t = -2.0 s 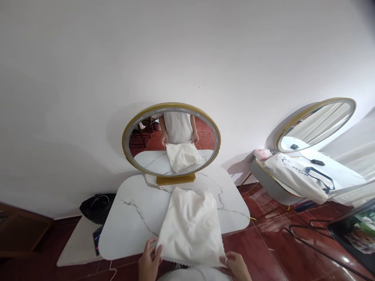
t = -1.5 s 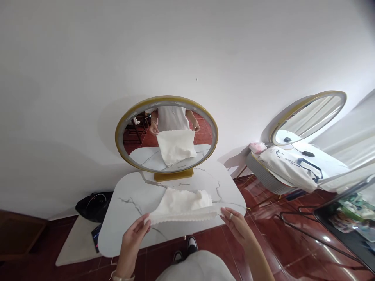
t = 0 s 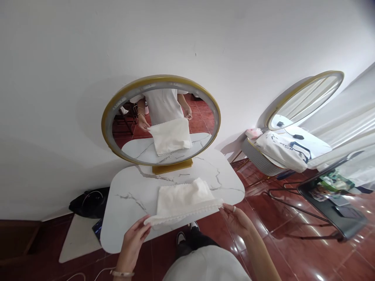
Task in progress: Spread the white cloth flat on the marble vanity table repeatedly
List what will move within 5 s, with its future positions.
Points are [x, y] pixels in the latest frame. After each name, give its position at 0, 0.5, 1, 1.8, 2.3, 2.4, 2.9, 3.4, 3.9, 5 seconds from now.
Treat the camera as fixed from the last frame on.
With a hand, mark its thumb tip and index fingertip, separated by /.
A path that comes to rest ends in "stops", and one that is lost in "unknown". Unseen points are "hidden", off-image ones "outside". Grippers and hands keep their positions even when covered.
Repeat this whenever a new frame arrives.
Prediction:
white cloth: [184, 201] [189, 197] [230, 188] [217, 191] [212, 191] [213, 192] [213, 187] [208, 178] [209, 181] [212, 174]
left hand: [152, 222]/[149, 216] [154, 206]/[154, 205] [190, 207]/[181, 207] [192, 172]/[190, 173] [190, 180]/[189, 180] [190, 180]/[190, 180] [192, 169]/[189, 166] [199, 162]/[193, 158] [199, 168]/[199, 161] [206, 177]/[204, 168]
right hand: [223, 205]/[224, 202] [225, 188]/[229, 186] [278, 191]/[279, 191] [231, 161]/[230, 162] [226, 174]/[226, 172] [226, 175]/[226, 174] [224, 164]/[225, 157] [202, 163]/[202, 155] [204, 167]/[204, 159] [218, 169]/[220, 161]

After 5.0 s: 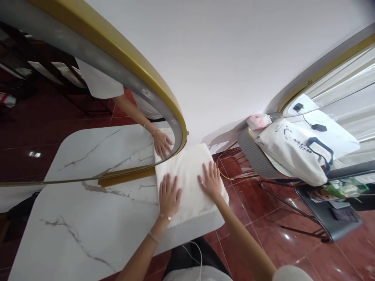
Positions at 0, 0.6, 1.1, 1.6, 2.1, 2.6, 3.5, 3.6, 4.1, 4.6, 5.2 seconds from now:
white cloth: [189, 184] [190, 191] [187, 203] [187, 204] [144, 219] [162, 214] [129, 222] [129, 223] [90, 238] [91, 232] [89, 215]
left hand: [179, 189]/[177, 176] [189, 210]/[181, 193] [166, 196]/[162, 190] [175, 183]/[171, 171] [134, 195]/[127, 182] [153, 189]/[147, 176] [126, 231]/[122, 218] [128, 240]/[124, 226] [94, 251]/[87, 236] [86, 198]/[81, 187] [76, 194]/[68, 187]
right hand: [199, 176]/[203, 164] [198, 202]/[202, 186] [195, 213]/[198, 196] [186, 219]/[187, 201] [135, 255]/[132, 230] [161, 233]/[163, 216] [149, 191]/[150, 179] [150, 192]/[151, 179] [112, 199]/[111, 185] [93, 201]/[98, 185] [91, 187]/[99, 177]

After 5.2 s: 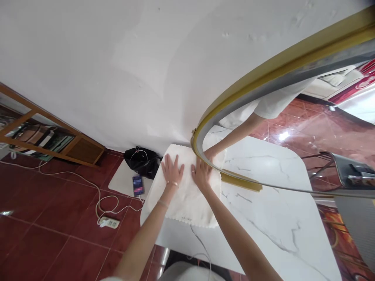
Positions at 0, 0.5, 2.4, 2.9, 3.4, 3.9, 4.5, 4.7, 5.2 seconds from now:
white cloth: [186, 187] [185, 179] [235, 223] outside outside outside outside [364, 130] outside
left hand: [183, 165]/[178, 156] [179, 164]/[174, 154] [228, 188]/[227, 184] unknown
right hand: [194, 166]/[198, 159] [194, 163]/[198, 155] [215, 246]/[217, 228] [274, 249]/[288, 226] unknown

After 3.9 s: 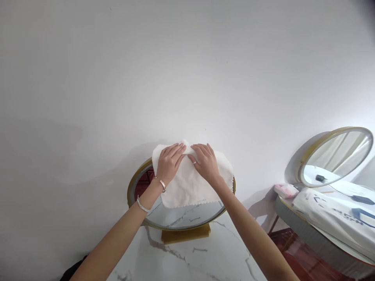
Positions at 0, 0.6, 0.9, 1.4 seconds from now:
white cloth: [190, 176] [190, 176] [166, 183] [171, 181]
left hand: [184, 155]/[188, 146] [187, 154]/[191, 149] [146, 168]/[143, 158] [165, 167]/[165, 155]
right hand: [190, 155]/[189, 147] [210, 166]/[215, 155] [173, 166]/[167, 155] [179, 170]/[172, 159]

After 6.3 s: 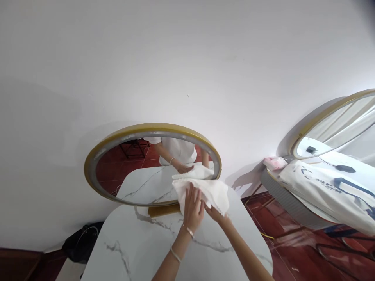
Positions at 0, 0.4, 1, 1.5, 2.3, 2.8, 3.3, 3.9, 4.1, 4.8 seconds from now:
white cloth: [204, 194] [210, 221] [201, 244] [197, 265] [202, 254] [224, 253] [248, 242] outside outside [231, 245]
left hand: [202, 202]/[200, 188] [184, 210]/[178, 207] [172, 258]/[170, 256] outside/[165, 277] [169, 270]/[167, 257] outside/[186, 273] [198, 254]/[191, 245] outside/[200, 280] [204, 243]/[200, 244] [193, 212]/[197, 210]
right hand: [202, 207]/[206, 199] [222, 238]/[221, 232] [236, 263]/[238, 262] outside outside [277, 268]/[276, 268] [305, 233]/[295, 229] [333, 276]/[316, 257] [274, 226]/[274, 230] [237, 196]/[238, 198]

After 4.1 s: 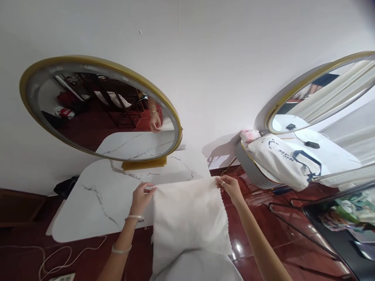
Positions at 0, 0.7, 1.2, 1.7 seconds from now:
white cloth: [189, 220] [185, 192] [184, 192] [183, 174]
left hand: [157, 187]/[155, 188] [160, 170]/[165, 168] [178, 172]/[174, 164] [177, 154]/[176, 153]
right hand: [216, 178]/[218, 182] [201, 159]/[203, 162] [183, 175]/[183, 166] [180, 157]/[181, 150]

